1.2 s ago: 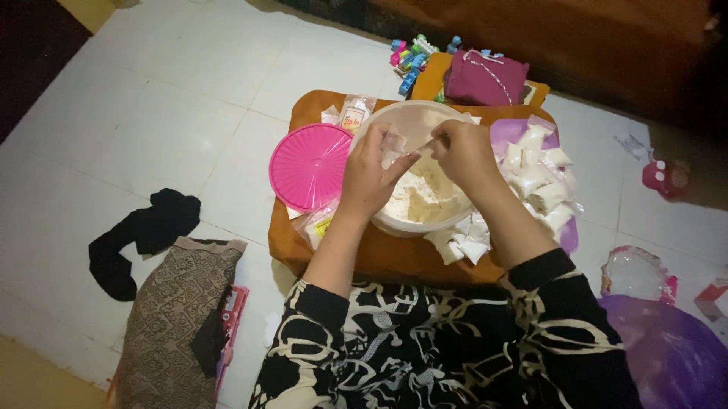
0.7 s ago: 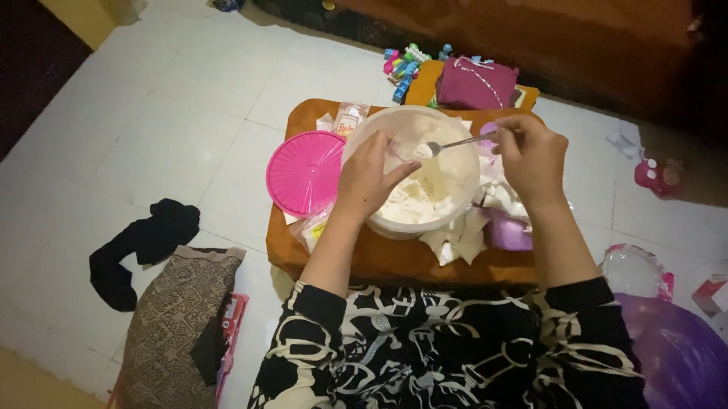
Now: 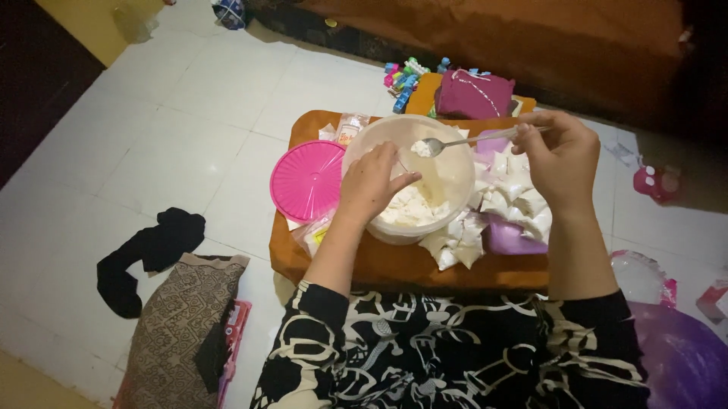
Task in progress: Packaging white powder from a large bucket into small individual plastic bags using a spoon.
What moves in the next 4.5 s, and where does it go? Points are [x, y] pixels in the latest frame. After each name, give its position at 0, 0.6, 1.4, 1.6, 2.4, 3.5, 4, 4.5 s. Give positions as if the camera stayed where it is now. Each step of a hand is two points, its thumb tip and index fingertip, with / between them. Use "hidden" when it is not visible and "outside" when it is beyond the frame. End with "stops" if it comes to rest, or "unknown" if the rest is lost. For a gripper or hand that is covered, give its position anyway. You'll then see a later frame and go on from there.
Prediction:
metal spoon: [472, 140] [435, 165] [416, 166] [411, 182] [458, 128] [422, 165] [468, 126] [409, 174]
small clear plastic bag: [400, 168] [402, 164] [394, 156] [392, 155] [394, 160] [399, 166] [391, 154] [388, 155]
left hand: [418, 175]/[394, 154] [416, 171]/[400, 157] [415, 161]/[390, 153] [416, 160]/[388, 153] [414, 166]/[390, 151] [414, 171]/[394, 158] [409, 157]/[388, 150] [411, 156]/[389, 151]
right hand: [525, 130]/[522, 122] [465, 166]/[451, 165] [427, 169]/[420, 165] [419, 182]/[416, 175] [512, 115]/[507, 107] [435, 160]/[429, 147] [506, 121]/[496, 117] [415, 174]/[413, 168]

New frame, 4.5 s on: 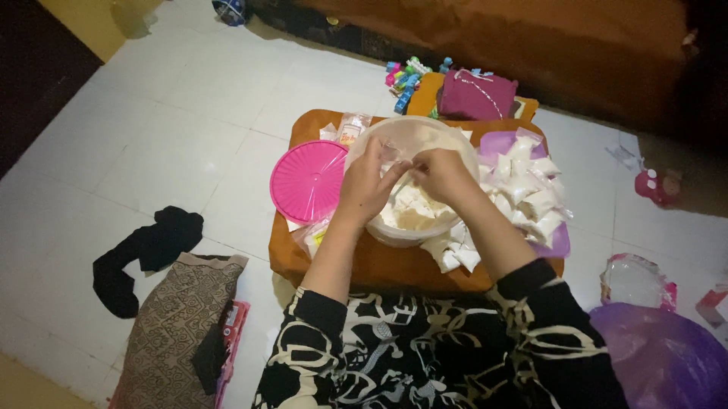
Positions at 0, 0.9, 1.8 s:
metal spoon: [409, 176] [449, 145] [430, 157]
small clear plastic bag: [390, 157] [395, 161] [402, 168]
left hand: [413, 157]/[391, 153] [417, 164]/[390, 155] [414, 175]/[397, 159]
right hand: [416, 176]/[414, 170] [497, 130]/[489, 122] [452, 147]/[452, 118]

